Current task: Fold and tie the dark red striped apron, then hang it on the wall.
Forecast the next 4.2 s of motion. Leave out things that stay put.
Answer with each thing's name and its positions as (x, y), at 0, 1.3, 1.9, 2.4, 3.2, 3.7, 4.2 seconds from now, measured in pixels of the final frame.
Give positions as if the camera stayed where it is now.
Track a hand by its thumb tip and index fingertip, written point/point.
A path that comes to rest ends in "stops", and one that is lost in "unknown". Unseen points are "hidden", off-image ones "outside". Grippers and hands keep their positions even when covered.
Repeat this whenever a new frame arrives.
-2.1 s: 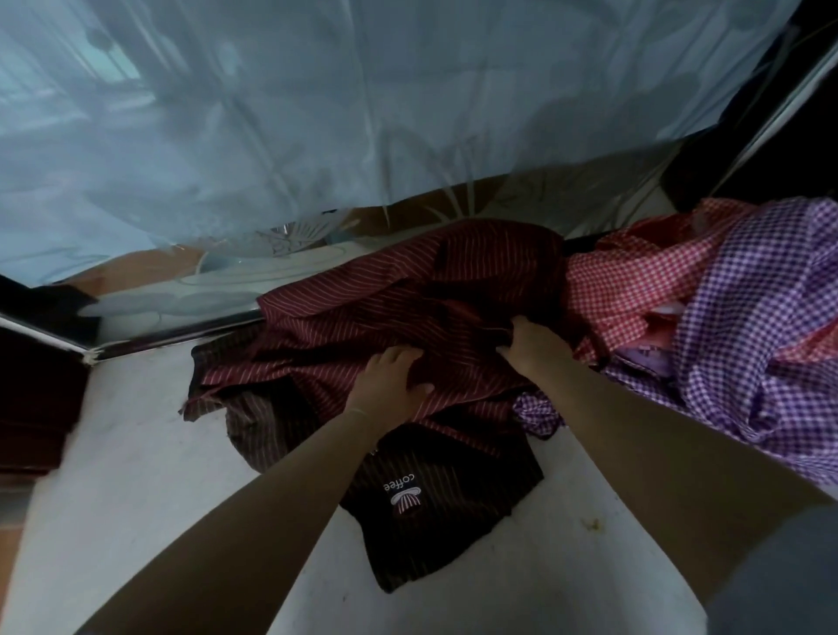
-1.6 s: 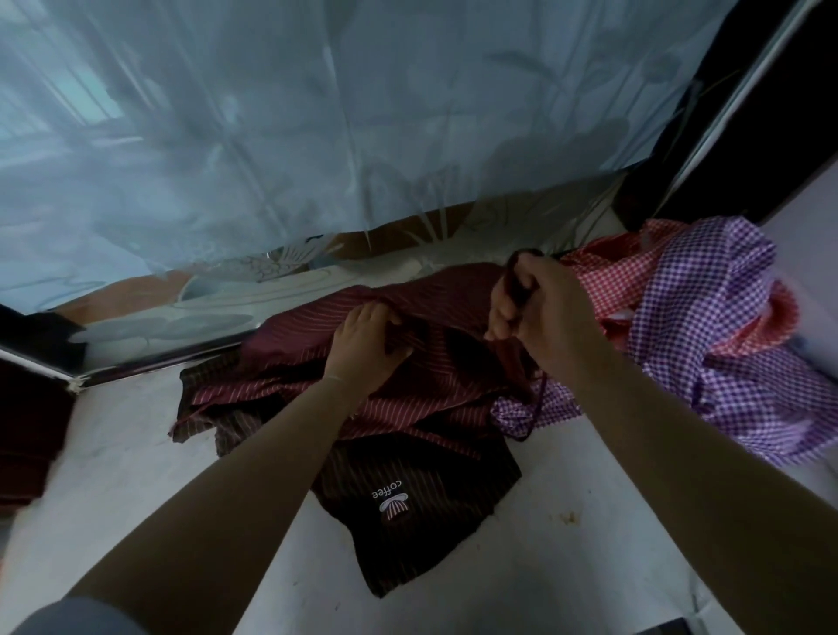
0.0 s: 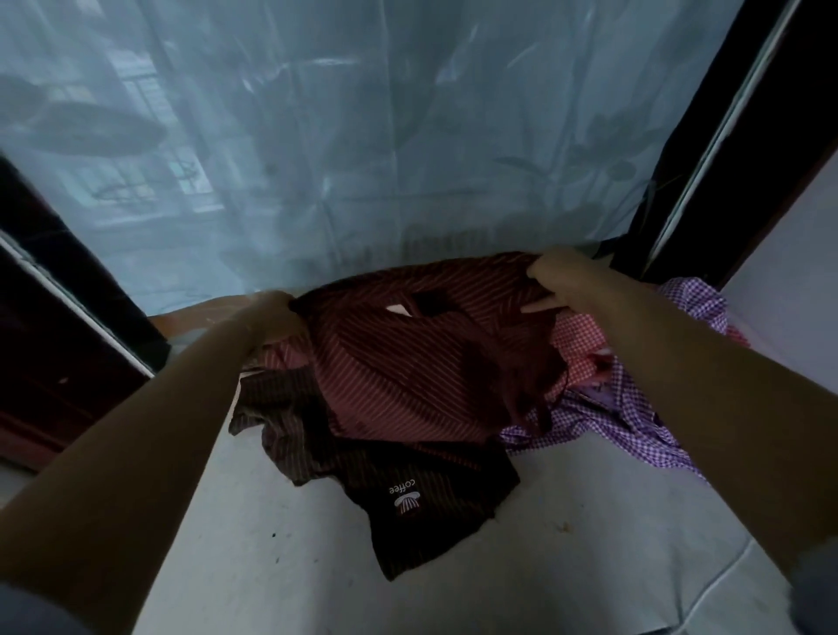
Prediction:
dark red striped apron: (426, 354) (417, 491) (397, 488) (387, 478) (386, 484) (379, 477) (373, 467)
left hand: (305, 317)/(295, 324) (342, 508)/(344, 495) (298, 544)/(295, 534) (287, 460)/(244, 453) (260, 475)/(286, 502) (261, 455)/(251, 461) (253, 427)/(246, 436)
right hand: (507, 281)/(490, 281) (550, 515)/(551, 477) (439, 489)/(426, 469) (441, 461)/(433, 419) (432, 426)/(441, 419) (435, 401)/(439, 404) (434, 377)/(437, 382)

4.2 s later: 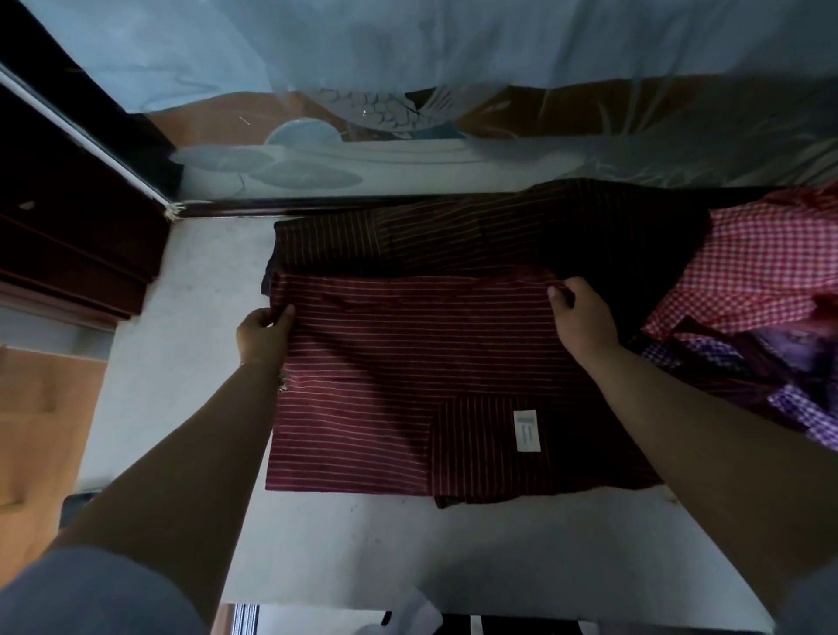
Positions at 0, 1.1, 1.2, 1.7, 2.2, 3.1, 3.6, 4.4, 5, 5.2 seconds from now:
dark red striped apron: (445, 386) (472, 409) (473, 408) (501, 421) (518, 420) (494, 405) (481, 386) (481, 410) stops
left hand: (293, 305)/(285, 312) (379, 414)/(370, 371) (461, 445)/(467, 389) (496, 489)/(501, 393) (501, 490)/(506, 392) (469, 501)/(463, 436) (419, 460)/(426, 444) (363, 364)/(359, 361) (369, 360)/(356, 367) (372, 392)/(355, 371)
right hand: (554, 282)/(552, 286) (559, 374)/(592, 350) (581, 396)/(611, 362) (691, 496)/(691, 474) (730, 439)/(727, 409) (610, 521)/(594, 451) (619, 423)/(602, 426) (636, 365)/(634, 382) (498, 376)/(494, 337) (501, 394)/(493, 334)

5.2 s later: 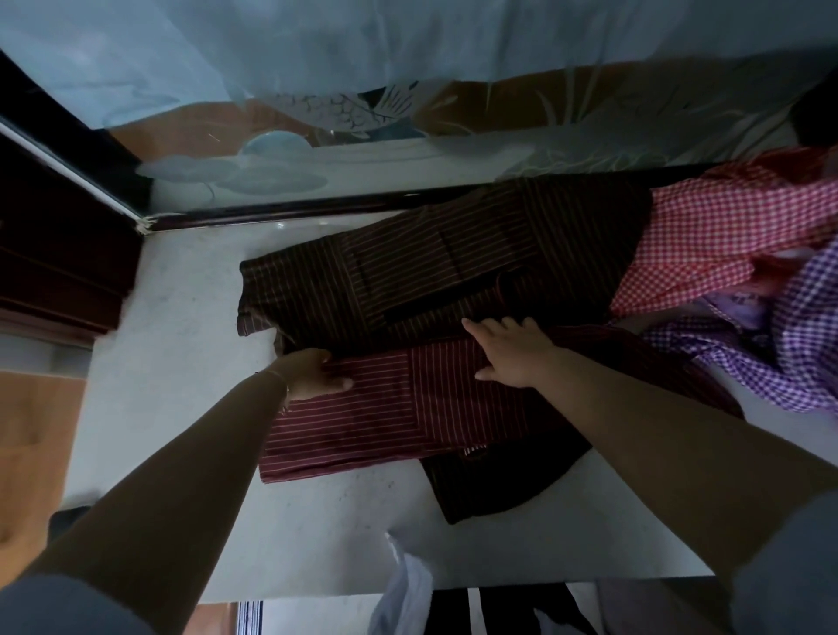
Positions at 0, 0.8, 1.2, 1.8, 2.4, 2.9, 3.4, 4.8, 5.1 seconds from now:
dark red striped apron: (458, 395) (439, 302) (463, 409) (474, 415) (480, 414) (476, 404) (475, 405) (494, 408) (466, 424)
left hand: (351, 383)/(333, 365) (283, 337)/(289, 306) (286, 457)/(279, 402) (462, 442)/(493, 392) (509, 472)/(521, 383) (535, 457)/(543, 406) (512, 433)/(530, 397) (575, 483)/(593, 410) (560, 399)/(573, 408)
right hand: (474, 374)/(463, 318) (572, 313)/(572, 307) (545, 448)/(533, 423) (599, 464)/(596, 459) (658, 447)/(649, 440) (565, 466)/(563, 447) (529, 448)/(539, 464) (722, 427)/(717, 406) (605, 403)/(613, 354)

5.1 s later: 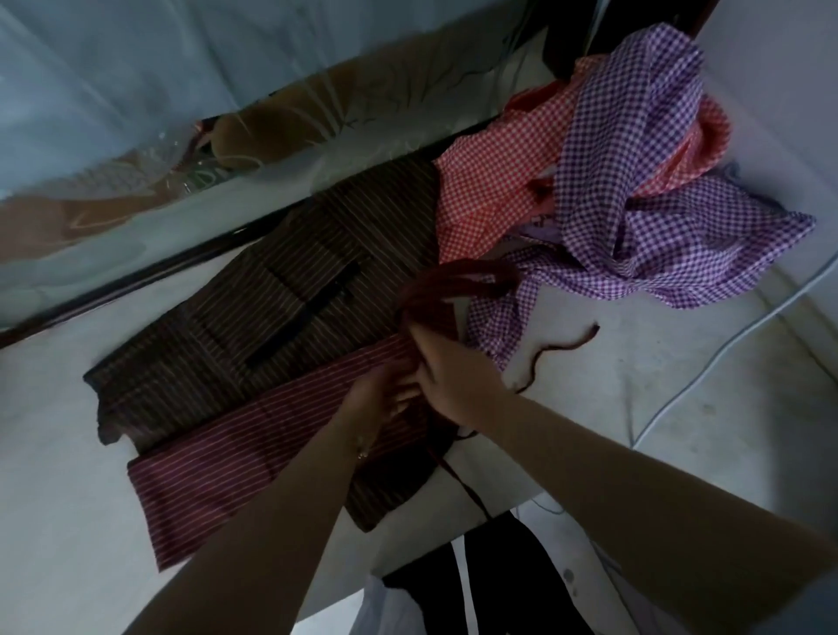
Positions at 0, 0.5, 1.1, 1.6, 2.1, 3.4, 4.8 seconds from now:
dark red striped apron: (314, 422) (290, 439) (271, 453) (270, 450) (303, 426) (304, 437) (303, 442)
left hand: (404, 365)/(423, 368) (362, 395)/(362, 385) (233, 452)/(242, 440) (224, 449)/(224, 428) (259, 427)/(267, 408) (290, 428)/(287, 430) (182, 426)/(190, 422)
right hand: (423, 353)/(418, 308) (409, 390)/(403, 368) (367, 395)/(366, 371) (366, 418)/(400, 388) (421, 369)/(438, 367) (376, 383)/(380, 344) (379, 427)/(375, 363)

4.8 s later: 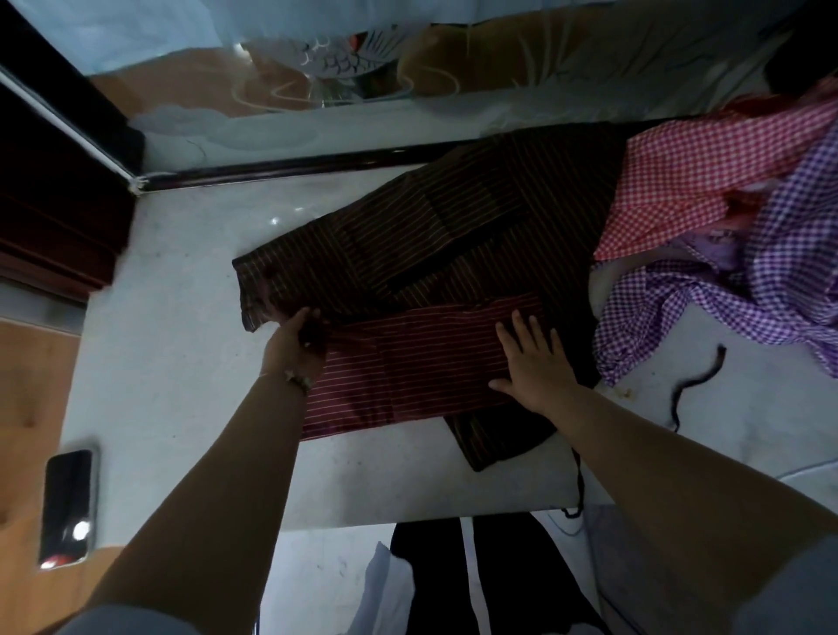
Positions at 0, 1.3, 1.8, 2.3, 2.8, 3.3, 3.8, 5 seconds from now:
dark red striped apron: (412, 367) (410, 364) (424, 366) (466, 351) (472, 355) (497, 371) (502, 384) (527, 364)
left hand: (315, 310)/(320, 309) (327, 361)/(275, 363) (341, 353)/(331, 330) (446, 367)/(438, 331) (398, 327)/(391, 306) (425, 374)/(416, 380) (420, 377)/(410, 376) (491, 338)/(470, 347)
right hand: (487, 380)/(501, 320) (446, 344)/(454, 305) (425, 375)/(425, 335) (456, 360)/(469, 323) (432, 391)/(422, 353) (468, 401)/(469, 364) (456, 452)/(475, 395) (538, 393)/(575, 393)

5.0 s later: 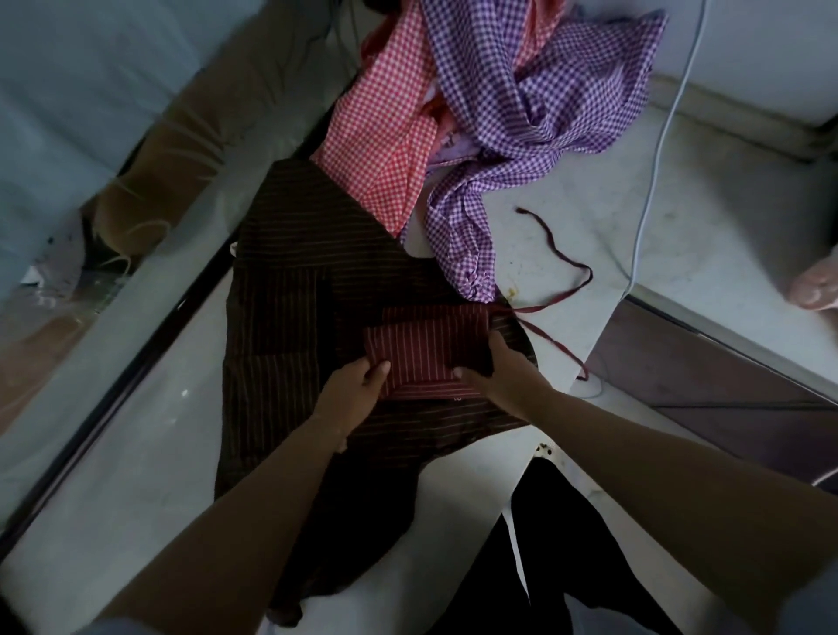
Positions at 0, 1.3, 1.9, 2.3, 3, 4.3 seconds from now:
dark red striped apron: (428, 351) (435, 339) (438, 319) (448, 318) (467, 294) (493, 282)
left hand: (386, 362)/(382, 383) (411, 372)/(417, 342) (412, 308)/(420, 282) (447, 331)/(435, 288) (458, 304)/(432, 285) (477, 292)/(455, 266)
right hand: (452, 365)/(477, 332) (463, 380)/(457, 341) (461, 309)/(478, 278) (460, 322)/(472, 287) (485, 292)/(523, 242) (496, 163)/(509, 189)

